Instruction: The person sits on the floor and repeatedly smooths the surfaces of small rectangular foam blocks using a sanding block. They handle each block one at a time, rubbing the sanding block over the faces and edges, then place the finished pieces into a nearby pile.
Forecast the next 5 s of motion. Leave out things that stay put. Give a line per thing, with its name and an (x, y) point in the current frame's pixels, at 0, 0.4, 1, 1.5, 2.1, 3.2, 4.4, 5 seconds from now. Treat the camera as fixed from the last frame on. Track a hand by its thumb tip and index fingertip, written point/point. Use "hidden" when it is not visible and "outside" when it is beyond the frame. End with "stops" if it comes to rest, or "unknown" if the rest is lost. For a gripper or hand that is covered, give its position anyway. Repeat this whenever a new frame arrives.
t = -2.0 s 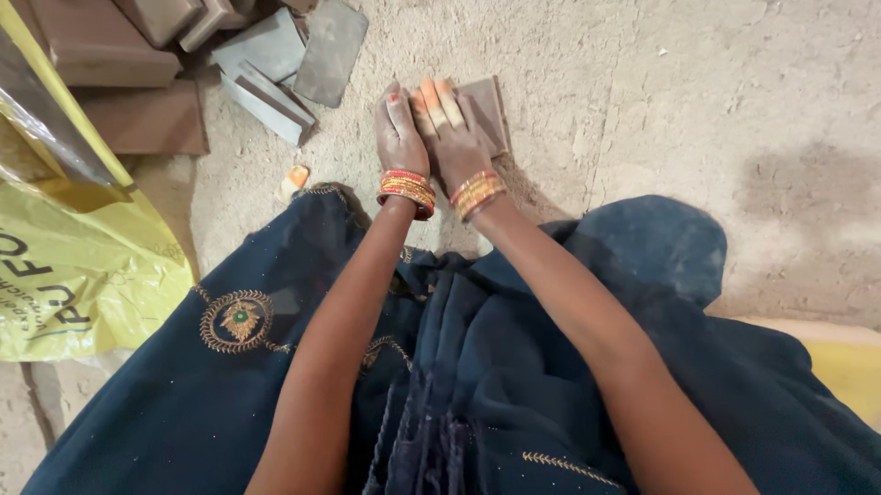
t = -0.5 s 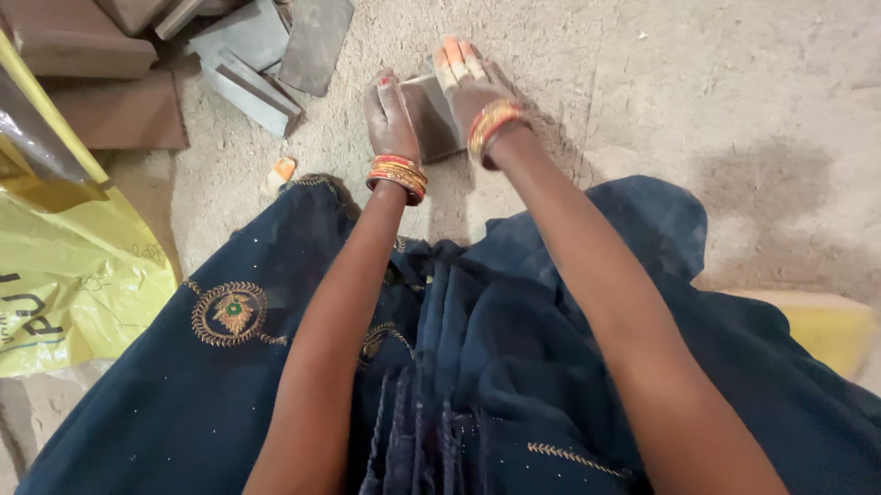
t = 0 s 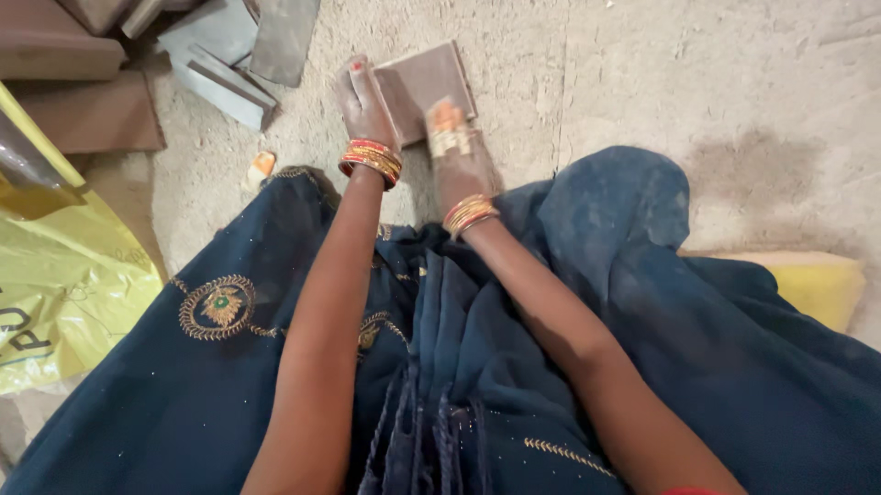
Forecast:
brown angled block with raised lip: (420, 94) (423, 92) (423, 88) (413, 74) (423, 87) (417, 101) (422, 96) (424, 97)
small grey sandpaper piece: (427, 106) (433, 125) (428, 110) (448, 72) (474, 89) (455, 100) (459, 71) (460, 84)
left hand: (353, 59)/(366, 51) (355, 62)/(367, 55) (345, 47)/(361, 42) (339, 2)/(356, 21) (363, 40)/(368, 43) (377, 90)/(341, 63) (379, 78)/(353, 51) (383, 82)/(360, 54)
right hand: (448, 155)/(442, 111) (448, 168)/(442, 124) (429, 171)/(433, 153) (443, 155)/(441, 130) (488, 151)/(482, 128) (480, 120)/(454, 82) (476, 94)/(463, 56) (481, 130)/(475, 115)

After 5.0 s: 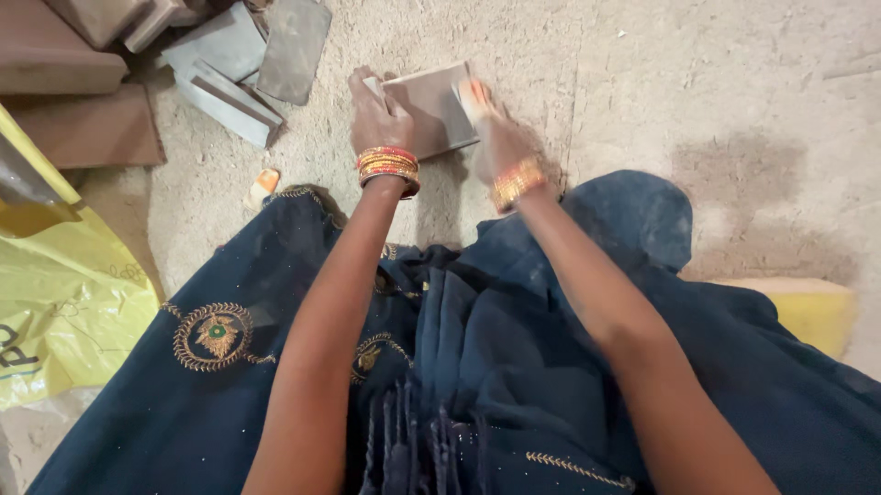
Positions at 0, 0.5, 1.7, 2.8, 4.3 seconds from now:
brown angled block with raised lip: (428, 111) (427, 108) (427, 94) (407, 89) (412, 106)
small grey sandpaper piece: (464, 99) (463, 136) hidden hidden hidden
left hand: (387, 96)/(365, 68) (387, 95)/(366, 68) (368, 69)/(365, 63) (349, 61)/(355, 61) (420, 146)/(375, 79)
right hand: (484, 146)/(478, 130) (486, 163)/(467, 117) (448, 147)/(433, 104) (408, 157)/(398, 114) (438, 122)/(421, 82)

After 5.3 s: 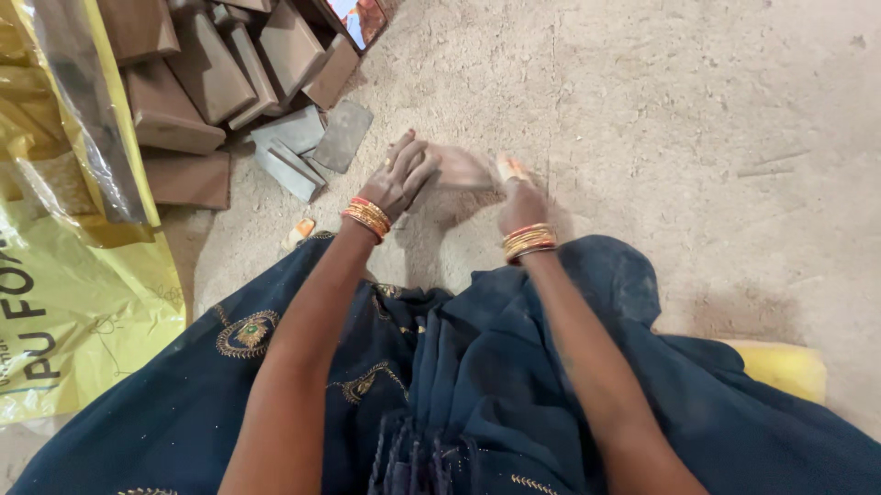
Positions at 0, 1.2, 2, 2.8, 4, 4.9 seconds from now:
brown angled block with raised lip: (457, 168) (421, 214) (419, 213) (424, 207) (453, 190) (467, 168)
small grey sandpaper piece: (496, 165) (447, 212) (446, 206) (450, 179) hidden hidden
left hand: (414, 185)/(436, 163) (414, 256)/(386, 188) (410, 260)/(386, 187) (414, 252)/(383, 177) (439, 240)/(414, 174) (456, 173)/(412, 127)
right hand: (513, 200)/(509, 184) (477, 241)/(445, 211) (474, 229)/(443, 199) (470, 205)/(452, 167) (498, 240)/(492, 211) (503, 231)/(487, 179)

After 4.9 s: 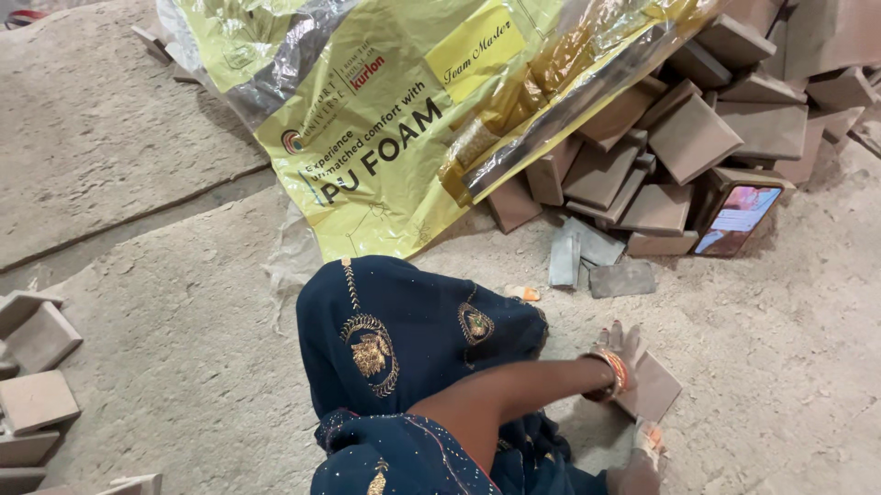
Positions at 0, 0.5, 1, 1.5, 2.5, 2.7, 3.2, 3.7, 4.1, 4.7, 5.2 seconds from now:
brown angled block with raised lip: (650, 389) (640, 391) (640, 391) (616, 386) (602, 351) (602, 358) (597, 365) (590, 330) (590, 341) (599, 349) (609, 359)
small grey sandpaper piece: hidden hidden hidden hidden hidden (615, 367) (651, 396) (626, 377) (610, 365) hidden hidden
left hand: (638, 382)/(643, 318) (643, 345)/(636, 337) (639, 367)/(634, 349) (623, 407)/(628, 386) (608, 367)/(605, 358) (590, 384)/(598, 379) (594, 398)/(597, 390) (569, 309)/(586, 306) (588, 318)/(599, 287) (620, 328)/(602, 335) (612, 377)/(613, 376)
right hand: (613, 462)/(647, 413) (648, 393)/(659, 379) (669, 385)/(671, 357) (631, 394)/(632, 392) (615, 390)/(634, 351) (596, 392)/(617, 358) (610, 409)/(625, 382) (630, 453)/(654, 417) (595, 395)/(615, 373) (582, 377)/(610, 351) (647, 360)/(631, 352)

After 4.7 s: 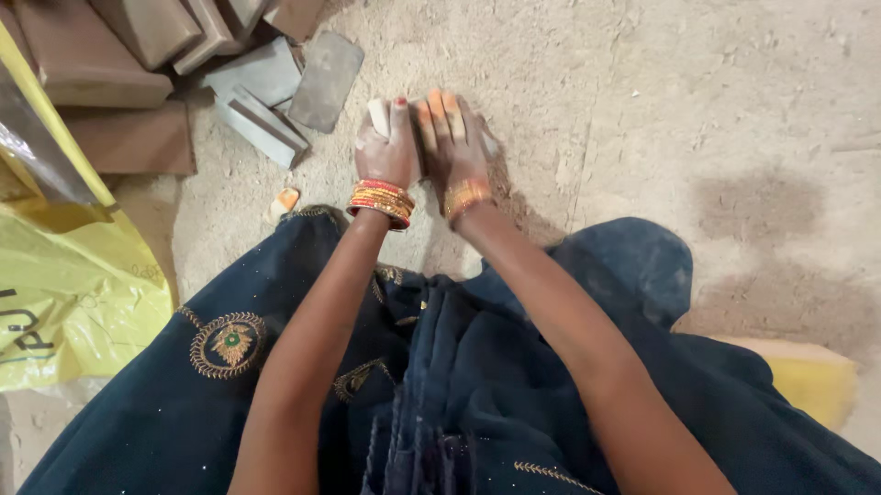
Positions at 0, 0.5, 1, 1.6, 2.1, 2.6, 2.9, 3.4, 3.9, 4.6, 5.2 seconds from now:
brown angled block with raised lip: (410, 135) (439, 112) (445, 55) (449, 57) (445, 60) (435, 64) (412, 88) (404, 107) (431, 126) (435, 110) (412, 141)
small grey sandpaper piece: hidden hidden hidden hidden hidden hidden (444, 93) (456, 105) (469, 118) (448, 168) (432, 205)
left hand: (401, 100)/(402, 117) (453, 125)/(456, 120) (461, 57)/(443, 59) (458, 51)/(435, 57) (455, 50)/(439, 58) (445, 68)/(428, 70) (397, 72)/(380, 76) (382, 93)/(352, 79) (461, 172)/(469, 157) (467, 103)/(445, 91) (425, 126)/(410, 117)
right hand: (433, 159)/(427, 113) (451, 94)/(439, 95) (474, 111)/(473, 84) (486, 133)/(479, 104) (474, 111)/(462, 80) (484, 105)/(462, 62) (483, 149)/(466, 91) (476, 92)/(459, 60) (485, 150)/(467, 123) (474, 159)/(456, 134) (431, 174)/(443, 177)

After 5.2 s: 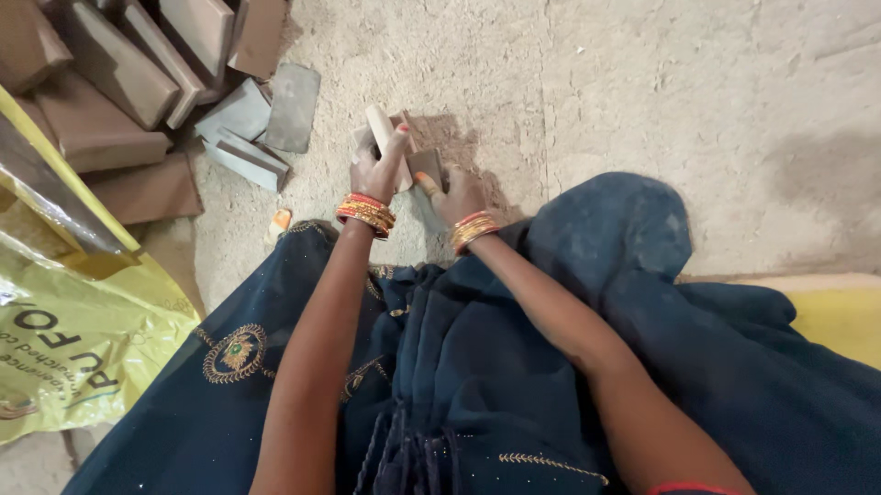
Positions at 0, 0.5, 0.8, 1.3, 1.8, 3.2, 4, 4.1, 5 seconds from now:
brown angled block with raised lip: (396, 148) (387, 142) (397, 148) (396, 147) (396, 143) (402, 155) (401, 152) (403, 153) (437, 145)
small grey sandpaper piece: (431, 206) (395, 89) (422, 214) (406, 107) (406, 90) hidden (445, 218) (444, 213) (444, 101)
left hand: (403, 132)/(393, 128) (392, 131)/(389, 130) (388, 130)/(383, 123) (391, 136)/(392, 133) (396, 131)/(398, 131) (400, 142)/(400, 140) (394, 138)/(392, 136) (400, 140)/(397, 138) (444, 124)/(427, 109)
right hand: (423, 176)/(437, 178) (389, 102)/(407, 98) (416, 165)/(434, 161) (409, 121)/(425, 130) (399, 100)/(416, 105) (423, 153)/(428, 145) (427, 180)/(449, 175) (426, 175)/(447, 166) (442, 114)/(449, 112)

